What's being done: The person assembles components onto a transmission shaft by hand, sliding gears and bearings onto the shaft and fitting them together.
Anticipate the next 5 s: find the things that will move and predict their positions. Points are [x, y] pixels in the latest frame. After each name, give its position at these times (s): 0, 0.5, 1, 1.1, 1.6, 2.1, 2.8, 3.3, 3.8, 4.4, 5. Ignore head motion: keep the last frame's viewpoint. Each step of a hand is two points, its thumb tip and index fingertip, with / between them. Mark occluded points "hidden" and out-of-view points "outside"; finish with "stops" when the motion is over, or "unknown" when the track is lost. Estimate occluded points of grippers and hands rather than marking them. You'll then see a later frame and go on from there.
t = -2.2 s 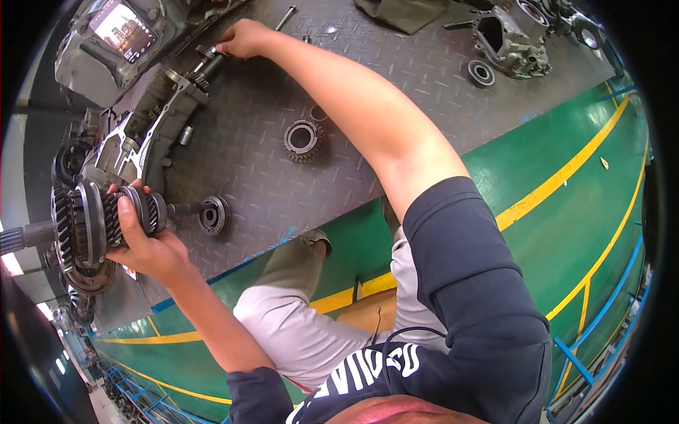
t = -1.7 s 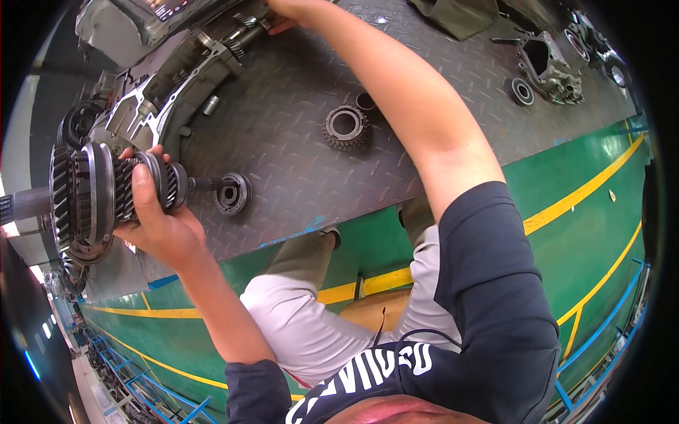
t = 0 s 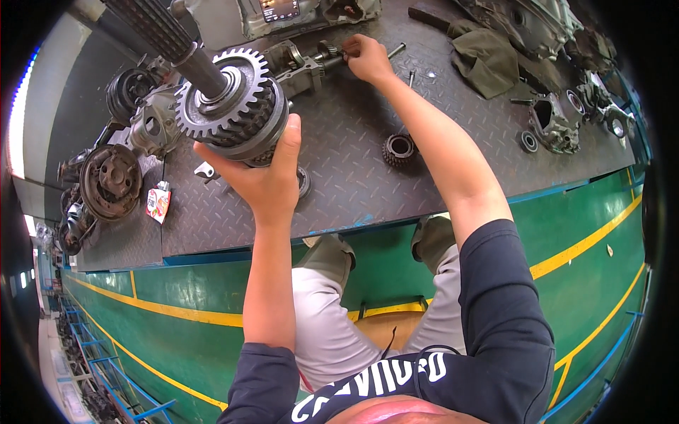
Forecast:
splined transmission shaft with gears: [236, 108] [233, 110] [229, 110] [223, 112] [207, 125] [214, 121] [216, 119] [215, 117] [217, 115] [204, 123] [208, 121]
small ball bearing: hidden hidden [351, 48] [345, 51] [347, 57] [344, 56] [351, 56] [353, 56] [353, 55] [351, 57] [362, 84]
left hand: [296, 118]/[208, 112] [296, 119]/[212, 112] [293, 118]/[207, 113] [286, 120]/[198, 116] [268, 126]/[186, 124] [275, 125]/[201, 119] [275, 124]/[206, 121] [270, 125]/[208, 128] [275, 123]/[209, 125] [263, 125]/[190, 121] [264, 124]/[192, 117]
right hand: [346, 57]/[345, 44] [348, 54]/[345, 38] [358, 48]/[350, 40] [352, 51]/[343, 41] [352, 58]/[342, 51] [347, 64]/[344, 53] [349, 57]/[352, 50] [364, 61]/[353, 49] [352, 58]/[355, 49] [348, 65]/[349, 51] [371, 77]/[361, 67]

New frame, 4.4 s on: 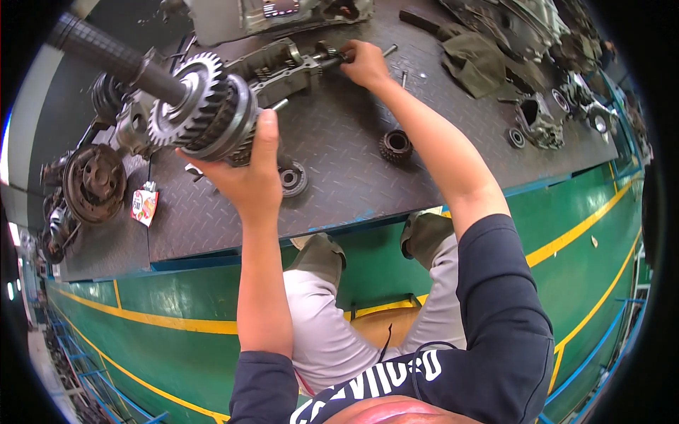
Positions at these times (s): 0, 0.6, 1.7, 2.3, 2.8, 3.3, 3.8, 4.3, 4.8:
splined transmission shaft with gears: [207, 111] [211, 109] [221, 100] [231, 108] [226, 101] [267, 78] [311, 85] [261, 87] [194, 117]
small ball bearing: [346, 57] [357, 84] [363, 109] stops
left hand: [270, 115]/[190, 110] [271, 114]/[192, 106] [286, 103]/[198, 97] [273, 101]/[216, 94] [277, 99]/[208, 98] [312, 100]/[230, 91] [350, 108]/[264, 86] [340, 92]/[215, 86] [201, 114]/[180, 105]
right hand: [342, 64]/[343, 51] [365, 77]/[355, 67] [427, 149]/[419, 114] [305, 167]/[292, 142] [291, 164]/[286, 143] [327, 73]/[326, 21] outside outside [218, 144]/[238, 40]

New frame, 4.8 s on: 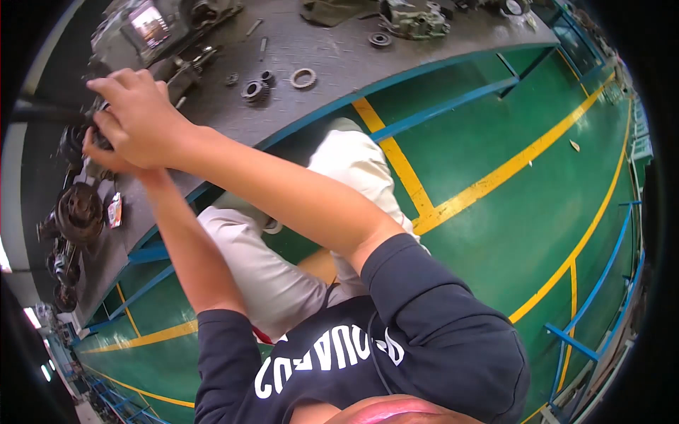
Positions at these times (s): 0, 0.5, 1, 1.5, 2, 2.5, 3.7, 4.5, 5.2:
splined transmission shaft with gears: [101, 125] [110, 133] [107, 141] [110, 135] [108, 138] [110, 130] [110, 136] [126, 107] [117, 114]
large ball bearing: [380, 40] [380, 40] [388, 37] [291, 18] [264, 46] [258, 99] [206, 117] [156, 120] [93, 131]
steel bearing race ring: hidden [149, 133] [136, 141] [164, 154] [164, 154] [164, 154] [194, 128] hidden hidden
left hand: [110, 124]/[103, 126] [94, 118]/[87, 141] [102, 124]/[96, 141] [111, 114]/[103, 133] [107, 118]/[100, 138] [118, 110]/[105, 130] [107, 115]/[94, 135] [135, 86]/[114, 106] [129, 91]/[101, 115]
right hand: [95, 126]/[96, 90] [232, 95]/[228, 86] [381, 42]/[382, 32] [319, 2]/[294, 12] [288, 43]/[261, 42] [255, 80]/[250, 93] [201, 137]/[207, 111] unknown

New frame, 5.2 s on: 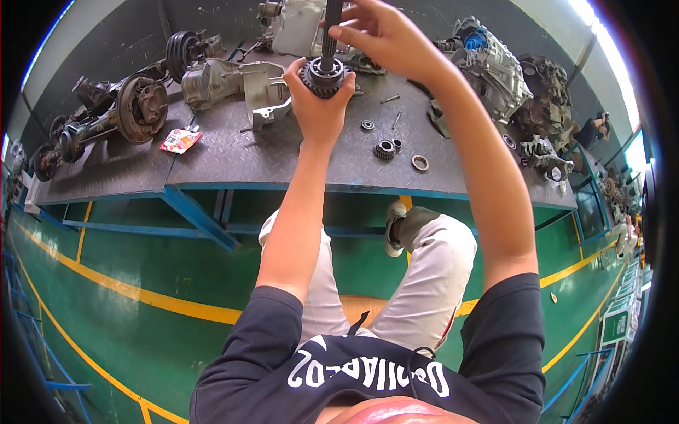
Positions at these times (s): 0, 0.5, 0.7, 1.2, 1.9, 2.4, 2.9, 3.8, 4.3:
splined transmission shaft with gears: [325, 77] [335, 77] [335, 101] [326, 108] [329, 101] [329, 81] [337, 79] hidden hidden
steel bearing race ring: hidden [339, 139] [339, 139] [334, 138] [328, 129] [348, 113] [355, 108] hidden hidden
left hand: [356, 77]/[306, 61] [357, 74]/[332, 48] [294, 78]/[285, 66] [335, 160]/[311, 130] [328, 136]/[305, 124] [339, 112]/[322, 107] [345, 109]/[322, 100] [283, 102]/[267, 92] [297, 104]/[276, 84]
right hand: [336, 34]/[333, 4] [347, 52]/[353, 36] [337, 49]/[336, 40] [315, 36]/[320, 27] [323, 33]/[334, 19] [329, 37]/[330, 29] [340, 41]/[340, 32] [294, 45]/[306, 40] [302, 44]/[309, 36]

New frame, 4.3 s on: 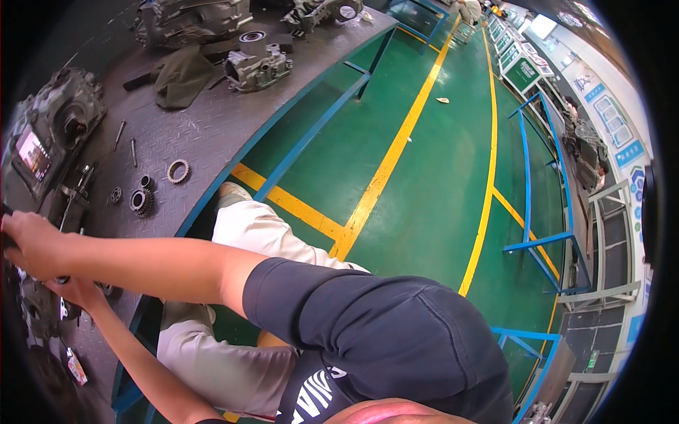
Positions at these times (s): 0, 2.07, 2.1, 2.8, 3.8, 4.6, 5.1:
splined transmission shaft with gears: hidden [21, 245] [20, 245] [70, 215] [109, 176] [105, 178] [130, 182]
large ball bearing: hidden hidden hidden hidden hidden [132, 144] [133, 180]
steel bearing race ring: hidden hidden hidden hidden [70, 263] [53, 250] [95, 251]
left hand: [71, 252]/[49, 260] [81, 250]/[58, 251] [83, 249]/[57, 251] [94, 232]/[79, 226] [97, 236]/[73, 220] [70, 248]/[53, 211] [114, 240]/[92, 219]

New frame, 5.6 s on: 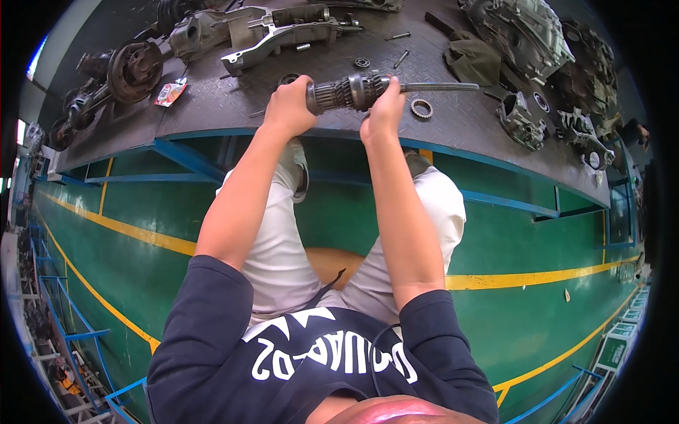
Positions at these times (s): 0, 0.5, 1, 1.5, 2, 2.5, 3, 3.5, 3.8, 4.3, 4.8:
splined transmission shaft with gears: [355, 92] [322, 104] [329, 102] [328, 99] [326, 97] [342, 93] [326, 107] [327, 107] [328, 108] [332, 100] [330, 102]
large ball bearing: [370, 87] [349, 99] [353, 101] [353, 97] hidden hidden hidden hidden hidden hidden hidden
steel bearing race ring: [312, 98] [283, 110] [290, 106] [290, 101] [290, 102] [290, 105] [289, 109] [291, 110] [292, 111] [289, 106] [288, 104]
left hand: [310, 112]/[310, 86] [279, 119]/[282, 98] [285, 118]/[291, 94] [284, 116]/[292, 88] [282, 117]/[294, 88] [349, 112]/[347, 80] [354, 119]/[350, 88] [355, 118]/[351, 86] [355, 118]/[351, 87] [350, 114]/[344, 95] [355, 113]/[351, 84]
right hand: [396, 77]/[385, 75] [360, 93]/[353, 105] [364, 97]/[352, 104] [348, 105]/[356, 108] [337, 104]/[354, 89] [353, 87]/[359, 70] [333, 2]/outside [318, 2]/outside [312, 14]/outside [346, 83]/[344, 70] [356, 49]/[357, 21]

